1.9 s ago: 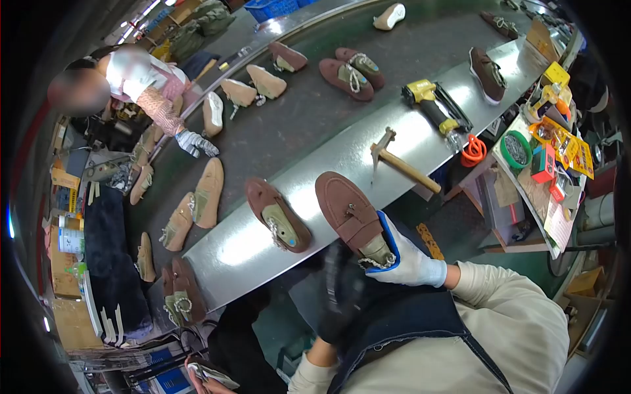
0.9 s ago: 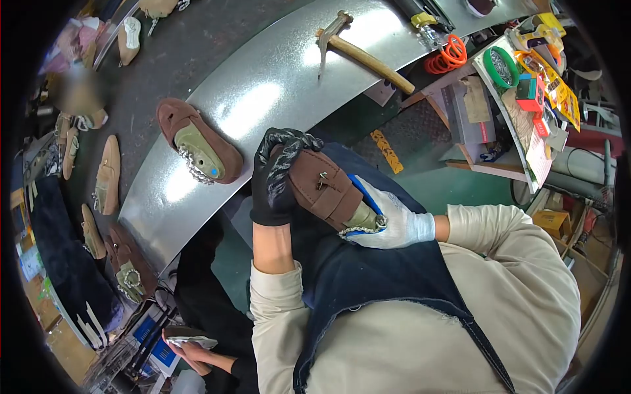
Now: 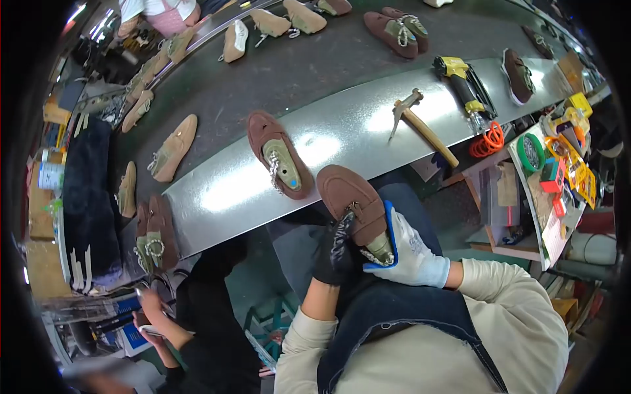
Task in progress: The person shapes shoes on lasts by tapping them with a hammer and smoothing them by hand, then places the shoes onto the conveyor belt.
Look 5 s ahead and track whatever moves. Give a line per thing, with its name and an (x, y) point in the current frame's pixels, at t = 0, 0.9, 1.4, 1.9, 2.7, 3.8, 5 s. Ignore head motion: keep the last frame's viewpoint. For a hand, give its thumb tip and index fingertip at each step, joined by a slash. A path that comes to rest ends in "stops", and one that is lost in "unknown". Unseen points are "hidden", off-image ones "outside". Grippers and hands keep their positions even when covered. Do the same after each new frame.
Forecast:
brown suede loafer on a last: (356, 212) (357, 225) (351, 210) (361, 216) (351, 221) (347, 219) (343, 197)
claw hammer with wooden handle: (422, 129) (422, 129) (411, 117) (383, 200) (420, 177) (382, 128) (393, 131)
left hand: (345, 218)/(350, 202) (372, 229)/(337, 205) (367, 245)/(335, 210) (378, 247)/(344, 211) (365, 245)/(346, 220) (362, 238)/(343, 212) (336, 218)/(342, 204)
right hand: (378, 262)/(387, 204) (346, 189)/(352, 189) (417, 132)/(420, 116) (393, 206)/(389, 192) (422, 189)/(408, 190) (385, 146)/(385, 132) (365, 246)/(358, 206)

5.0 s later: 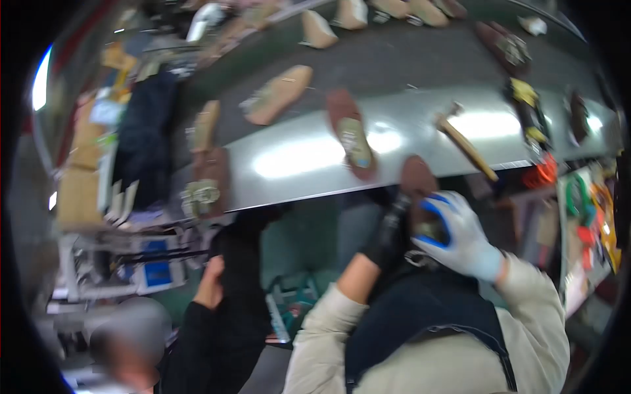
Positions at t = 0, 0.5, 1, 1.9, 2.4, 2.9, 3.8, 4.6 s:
brown suede loafer on a last: (419, 197) (434, 205) (431, 213) (403, 124) (416, 179) (416, 178) (440, 57) (440, 57)
brown suede loafer on a last: (351, 134) (351, 134) (351, 134) (369, 130) (381, 190) (378, 197) (427, 64) (427, 64)
tan suede loafer on a last: (391, 7) (391, 7) (391, 7) (391, 7) (391, 7) (391, 7) outside (436, 11)
tan suede loafer on a last: (427, 11) (427, 11) (427, 11) (427, 11) (427, 11) (427, 11) (465, 6) (463, 17)
brown suede loafer on a last: (452, 7) (452, 7) (452, 7) (452, 7) (452, 7) (452, 7) (452, 7) outside
left hand: (409, 212)/(417, 202) (425, 215)/(431, 197) (422, 217)/(432, 210) (387, 160)/(365, 144) (406, 227)/(374, 196) (401, 229)/(373, 203) (413, 125)/(394, 103) (411, 131)/(395, 109)
right hand: (428, 244)/(435, 206) (430, 227)/(432, 204) (443, 264)/(454, 223) (403, 160)/(427, 135) (413, 231)/(433, 178) (416, 222)/(438, 174) (434, 17)/(440, 9) (485, 19)/(490, 15)

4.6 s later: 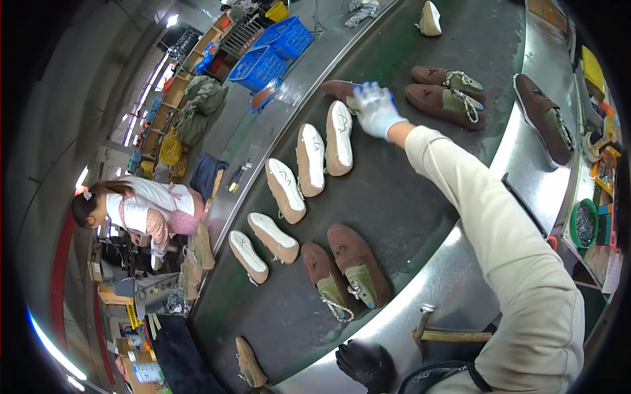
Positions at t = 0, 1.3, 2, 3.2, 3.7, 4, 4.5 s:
tan suede loafer on a last: hidden (232, 288) (232, 288) outside outside outside (378, 393)
tan suede loafer on a last: (248, 257) (248, 257) (256, 240) (389, 377) (397, 374) (401, 383) (401, 382)
brown suede loafer on a last: (344, 93) (357, 102) stops
left hand: (379, 349)/(353, 344) (373, 348)/(345, 344) (269, 317)/(257, 318) outside outside outside outside
right hand: (362, 115)/(362, 100) (299, 279)/(295, 264) (253, 264)/(254, 246) outside/(387, 393) (423, 393)/(410, 389) outside/(415, 390) outside/(412, 385)

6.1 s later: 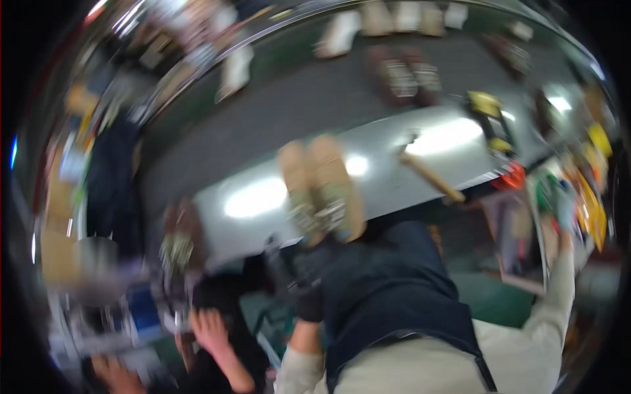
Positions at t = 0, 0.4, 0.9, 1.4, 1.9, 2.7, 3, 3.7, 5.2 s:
claw hammer with wooden handle: (426, 172) (426, 172) (426, 172) (426, 172) (426, 172) (426, 172) (426, 172) (426, 172) (394, 146)
tan suede loafer on a last: (301, 192) (301, 192) (301, 192) (301, 192) (301, 192) (280, 221) (279, 223) (277, 239) (311, 269)
tan suede loafer on a last: (336, 187) (336, 187) (336, 187) (336, 187) (336, 187) (310, 198) (310, 200) (304, 189) (304, 189)
left hand: (279, 275)/(251, 265) (303, 308)/(270, 302) (280, 327)/(256, 324) (277, 319)/(254, 312) (275, 246)/(268, 232) (299, 250)/(273, 218) (297, 256)/(266, 221) (294, 277)/(282, 255) (273, 282)/(276, 269)
right hand: (551, 185)/(548, 181) (245, 204)/(250, 197) (199, 261)/(207, 251) (182, 236)/(195, 229) (345, 210)/(341, 203) (330, 191)/(310, 206) (328, 191)/(309, 204) (295, 255)/(295, 241) (395, 213)/(381, 201)

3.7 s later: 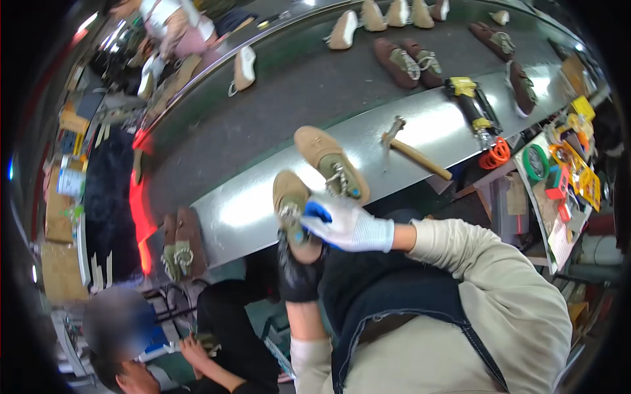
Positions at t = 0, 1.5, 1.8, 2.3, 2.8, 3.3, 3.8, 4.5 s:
claw hammer with wooden handle: (414, 155) (411, 119) (330, 247) (337, 243) (338, 216) (349, 228) (391, 217) (426, 204)
tan suede loafer on a last: (296, 215) (327, 249) (330, 253) (332, 255) (336, 252) (336, 248) (366, 245) (364, 260)
left hand: (314, 248)/(301, 229) (290, 256)/(294, 243) (306, 267)/(304, 254) (292, 258)/(301, 250) (290, 255)/(299, 248) (301, 259)/(305, 248) (380, 251)/(352, 232) (380, 271)/(352, 251)
right hand: (318, 222)/(318, 210) (418, 176)/(403, 167) (374, 236)/(364, 233) (356, 263)/(350, 260) (375, 231)/(367, 228) (375, 251)/(368, 246) (424, 252)/(412, 233) (442, 226)/(440, 202)

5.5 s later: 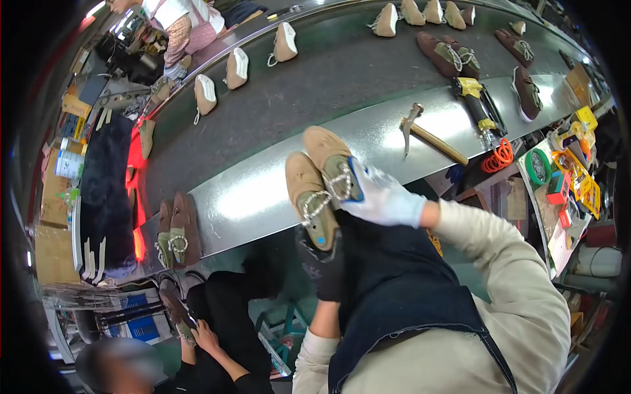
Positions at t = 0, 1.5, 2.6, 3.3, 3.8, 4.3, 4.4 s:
tan suede loafer on a last: (311, 200) (326, 217) (326, 208) (332, 215) (326, 213) stops
tan suede loafer on a last: (333, 164) (359, 192) (356, 189) (361, 197) (356, 193) stops
left hand: (331, 233)/(298, 224) (360, 263)/(324, 239) (347, 242)/(321, 219) (360, 255)/(327, 228) (367, 250)/(323, 231) (365, 250)/(327, 227) (366, 250)/(328, 227)
right hand: (347, 202)/(357, 160) (371, 241)/(382, 192) (381, 229)/(380, 185) (385, 237)/(381, 197) (370, 244)/(379, 192) (372, 245)/(383, 191) (373, 244)/(384, 191)

